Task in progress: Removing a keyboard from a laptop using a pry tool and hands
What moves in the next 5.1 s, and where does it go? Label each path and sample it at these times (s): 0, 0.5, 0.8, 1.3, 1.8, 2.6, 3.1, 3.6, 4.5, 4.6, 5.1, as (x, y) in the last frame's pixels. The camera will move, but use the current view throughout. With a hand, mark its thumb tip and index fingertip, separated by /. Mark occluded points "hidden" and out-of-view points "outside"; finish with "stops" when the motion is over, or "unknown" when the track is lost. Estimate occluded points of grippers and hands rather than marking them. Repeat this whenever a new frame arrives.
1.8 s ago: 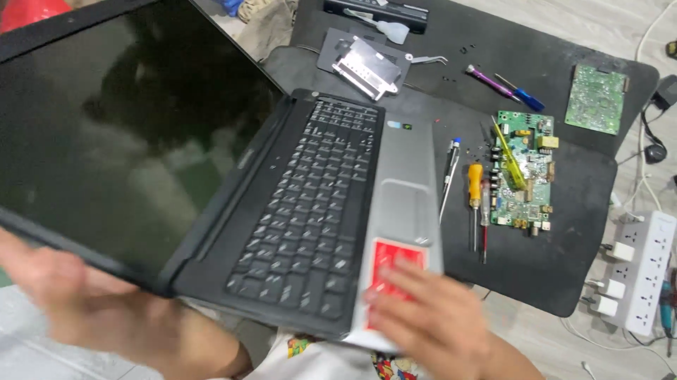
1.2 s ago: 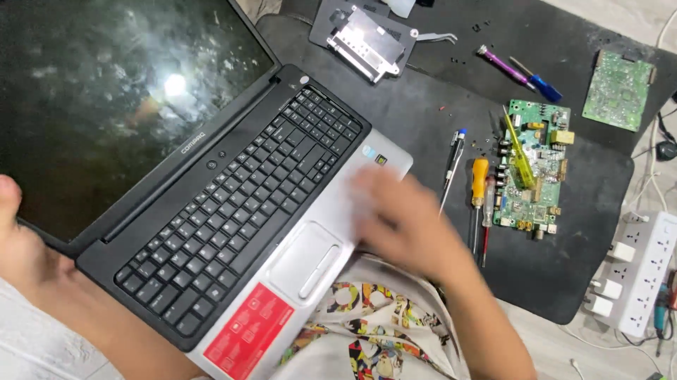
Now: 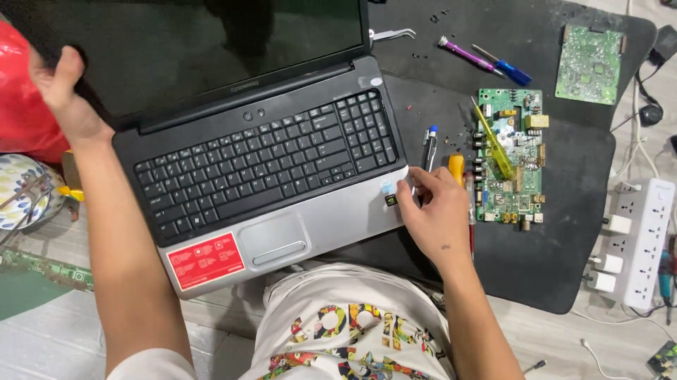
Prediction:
Compaq laptop: (252, 132) (259, 127) (258, 125) (249, 131) (213, 148) (222, 145) (221, 146) (225, 144) (232, 139) (230, 140) (236, 133)
metal drive caddy with black cover panel: (330, 47) (330, 47) (330, 47) (330, 47) (330, 47) (351, 46) (393, 27) (449, 2) (521, 31) stops
left hand: (73, 54)/(41, 22) (106, 45)/(91, 16) (116, 42)/(91, 12) (47, 67)/(42, 49) (47, 91)/(84, 76) (61, 89)/(77, 55) (49, 86)/(62, 52) (51, 70)/(73, 30) (45, 69)/(57, 27) (38, 73)/(45, 39) (25, 51)/(26, 14)
right hand: (403, 183)/(402, 175) (392, 138)/(400, 137) (377, 119)/(410, 142) (388, 124)/(417, 151) (355, 84)/(364, 38) (356, 72)/(369, 21) (347, 63)/(331, 46) (460, 49)/(487, 12) (380, 78)/(365, 70) (377, 78)/(364, 74) (384, 70)/(384, 61)

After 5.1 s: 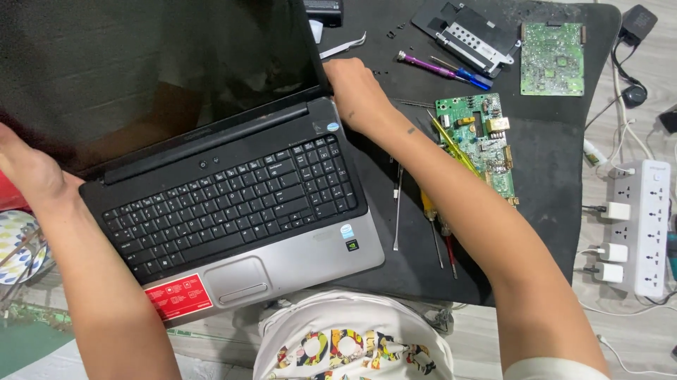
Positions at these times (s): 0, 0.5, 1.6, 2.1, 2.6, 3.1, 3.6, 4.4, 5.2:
Compaq laptop: (209, 171) (213, 155) (258, 123) (258, 122) (260, 126) (262, 132) stops
thin metal pry tool: (398, 206) (398, 206) (398, 206) (398, 206) (398, 206) (398, 206) (398, 206) (398, 206) (408, 188)
left hand: outside outside/(5, 54) outside/(78, 33) unknown
right hand: (346, 92)/(343, 85) (362, 82)/(345, 74) (371, 20)/outside (370, 40)/(368, 31) (332, 69)/(353, 66) (353, 71)/(357, 68) (371, 64)/(375, 60) (405, 193)/(401, 180) (408, 216)/(415, 199)

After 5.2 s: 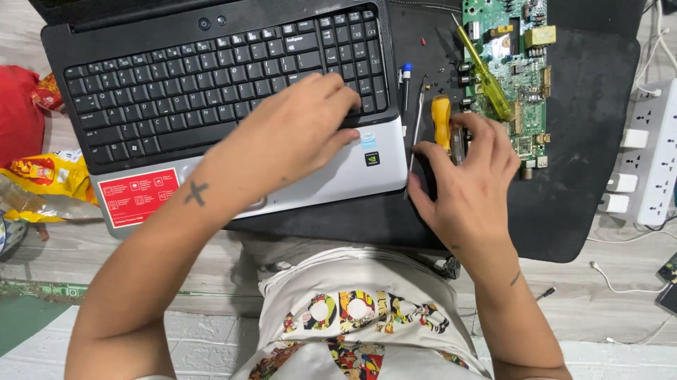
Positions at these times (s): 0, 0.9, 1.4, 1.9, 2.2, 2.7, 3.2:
left hand: (355, 137)/(347, 110) (463, 96)/(403, 88) (472, 70)/(400, 74) (474, 58)/(416, 64) (480, 62)/(419, 63) (481, 64)/(445, 64) (454, 109)/(403, 86)
right hand: (414, 171)/(424, 151) (334, 201)/(331, 170) (336, 191)/(324, 165) stops

